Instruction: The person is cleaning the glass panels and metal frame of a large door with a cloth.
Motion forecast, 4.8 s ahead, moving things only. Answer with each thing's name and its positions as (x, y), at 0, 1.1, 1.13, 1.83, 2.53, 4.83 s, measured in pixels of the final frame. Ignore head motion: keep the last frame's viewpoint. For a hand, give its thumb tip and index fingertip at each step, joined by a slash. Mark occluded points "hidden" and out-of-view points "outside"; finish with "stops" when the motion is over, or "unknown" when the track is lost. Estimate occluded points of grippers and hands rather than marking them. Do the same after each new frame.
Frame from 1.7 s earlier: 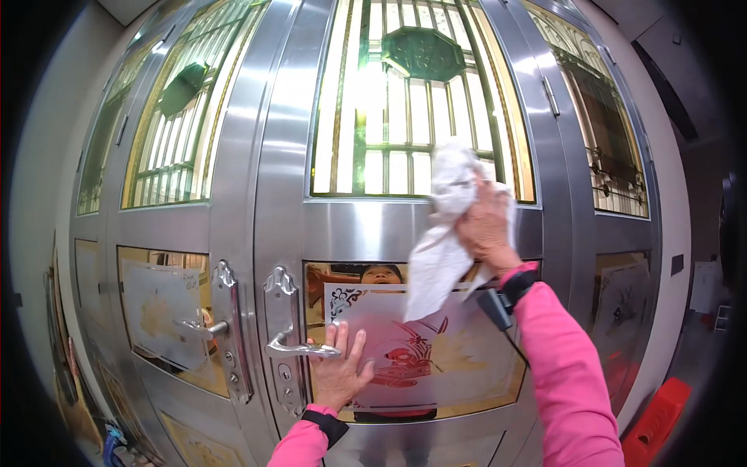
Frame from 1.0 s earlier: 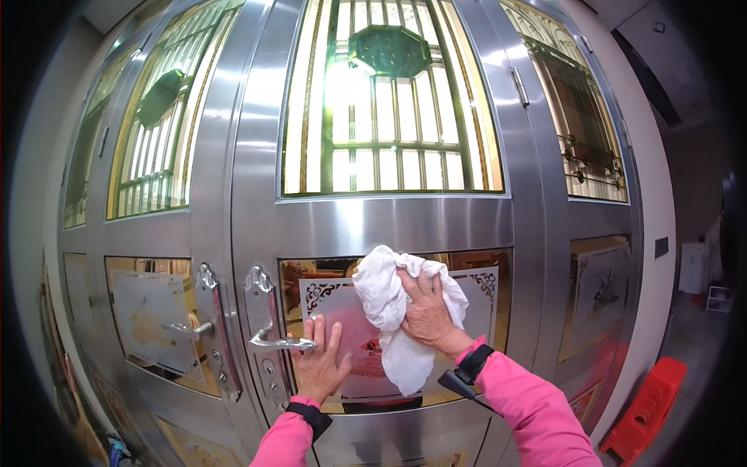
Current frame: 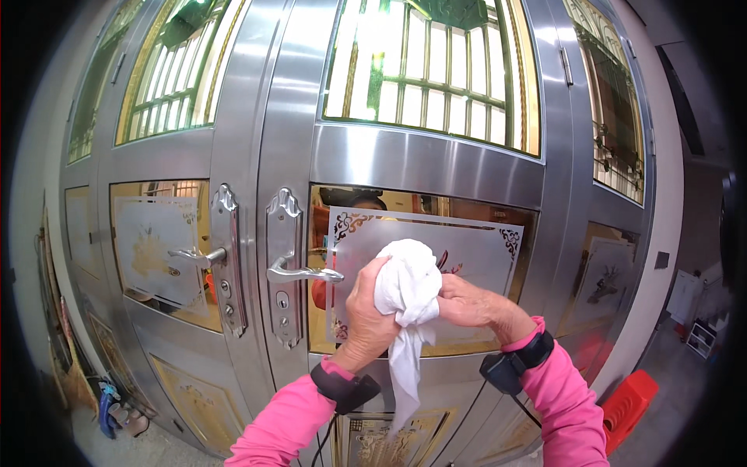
white cleaning cloth: (409, 292) (415, 285) (404, 288) (434, 299) (331, 332) (455, 383)
left hand: (422, 303)/(384, 254) (409, 306)/(425, 283) (399, 310)/(413, 287) (438, 319)/(448, 300) (347, 347)/(337, 331) (454, 392)/(469, 367)
right hand: (416, 296)/(401, 288) (467, 240)/(465, 215) (467, 240)/(464, 215) (466, 241)/(464, 216) (473, 228)/(467, 209) (473, 232)/(469, 213)

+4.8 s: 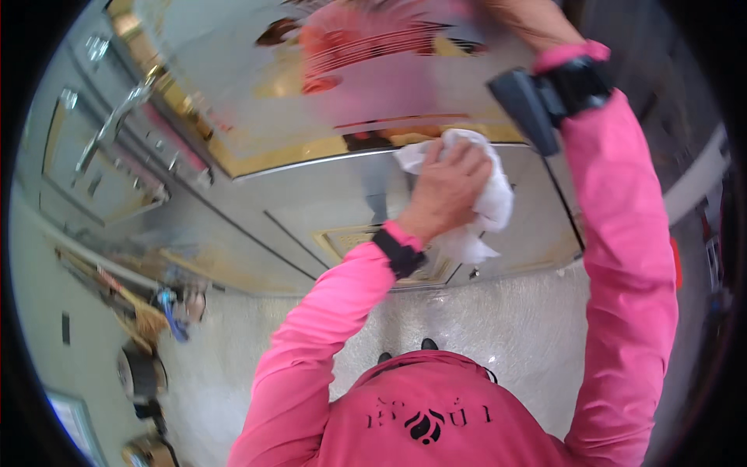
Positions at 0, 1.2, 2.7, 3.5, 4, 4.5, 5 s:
white cleaning cloth: (467, 189) (598, 65) outside (597, 35) (620, 34) hidden hidden
left hand: (466, 202)/(488, 166) (373, 67)/(377, 15) (374, 46)/outside unknown

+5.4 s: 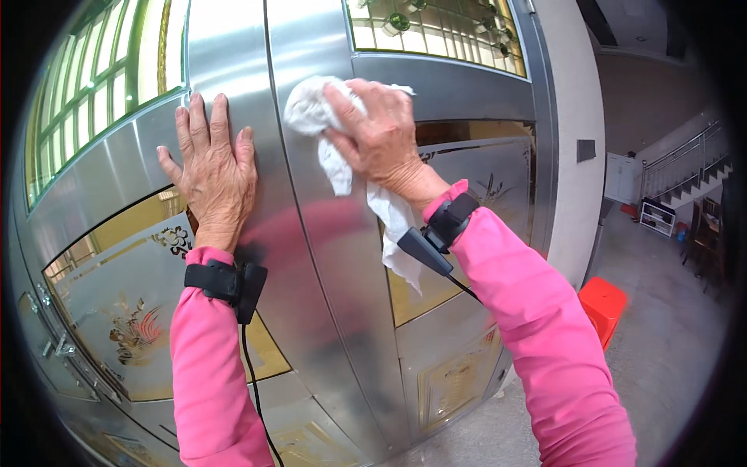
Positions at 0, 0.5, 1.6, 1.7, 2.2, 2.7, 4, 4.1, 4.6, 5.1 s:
white cleaning cloth: (336, 128) (484, 101) (437, 95) (473, 108) (513, 120) (445, 196) (517, 203) (511, 204) (506, 209) (507, 208)
left hand: (244, 130)/(223, 94) (233, 133)/(215, 97) (223, 141)/(197, 104) stops
right hand: (335, 129)/(334, 86) (482, 73)/(496, 59) (431, 84)/(446, 54) (469, 84)/(483, 63) (511, 116)/(529, 103) (445, 209)/(460, 173) (599, 209)/(597, 213) (593, 200)/(591, 203) (586, 159)/(583, 162) (584, 160)/(583, 162)

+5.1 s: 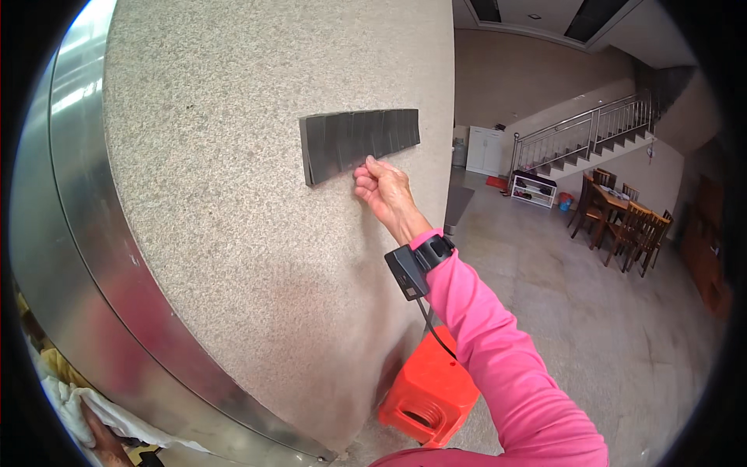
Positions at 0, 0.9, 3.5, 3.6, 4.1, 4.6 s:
right hand: (368, 158)/(365, 163) (144, 429)/(117, 405) unknown

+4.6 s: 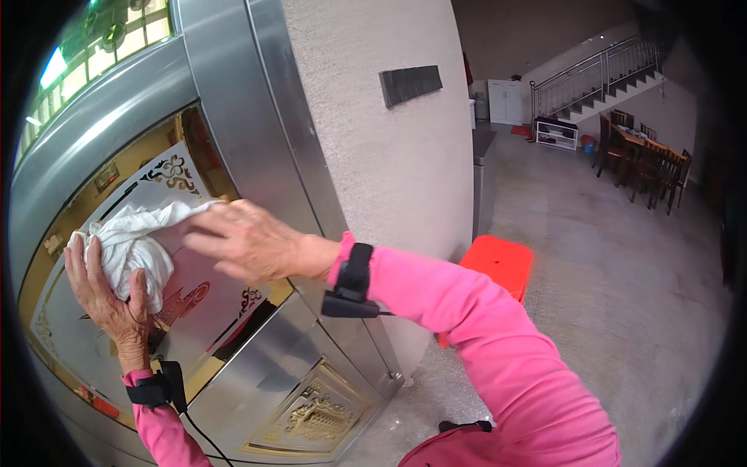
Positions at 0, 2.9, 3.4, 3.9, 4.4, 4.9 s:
white cleaning cloth: (134, 251) (118, 276) (147, 293) (140, 274) (160, 324) (99, 219)
left hand: (134, 266)/(92, 236) (134, 312)/(77, 279) (158, 323)/(106, 298) (149, 296)/(102, 272) (162, 341)/(123, 300) (98, 196)/(65, 182)

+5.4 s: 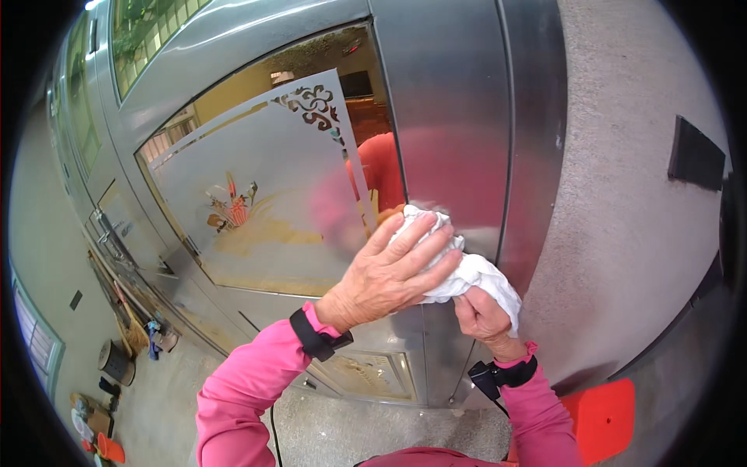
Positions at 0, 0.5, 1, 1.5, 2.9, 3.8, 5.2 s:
white cleaning cloth: (455, 266) (482, 184) outside (488, 116) outside (411, 66) (288, 139)
left hand: (434, 290)/(455, 252) (446, 239)/(431, 137) (254, 174)/(224, 135) (250, 171)/(222, 137) (245, 174)/(216, 140) unknown
right hand: (455, 293)/(457, 284) (447, 234)/(507, 173) outside (504, 157)/(518, 105) (541, 9)/outside (399, 132)/(437, 35) (297, 154)/(259, 113)

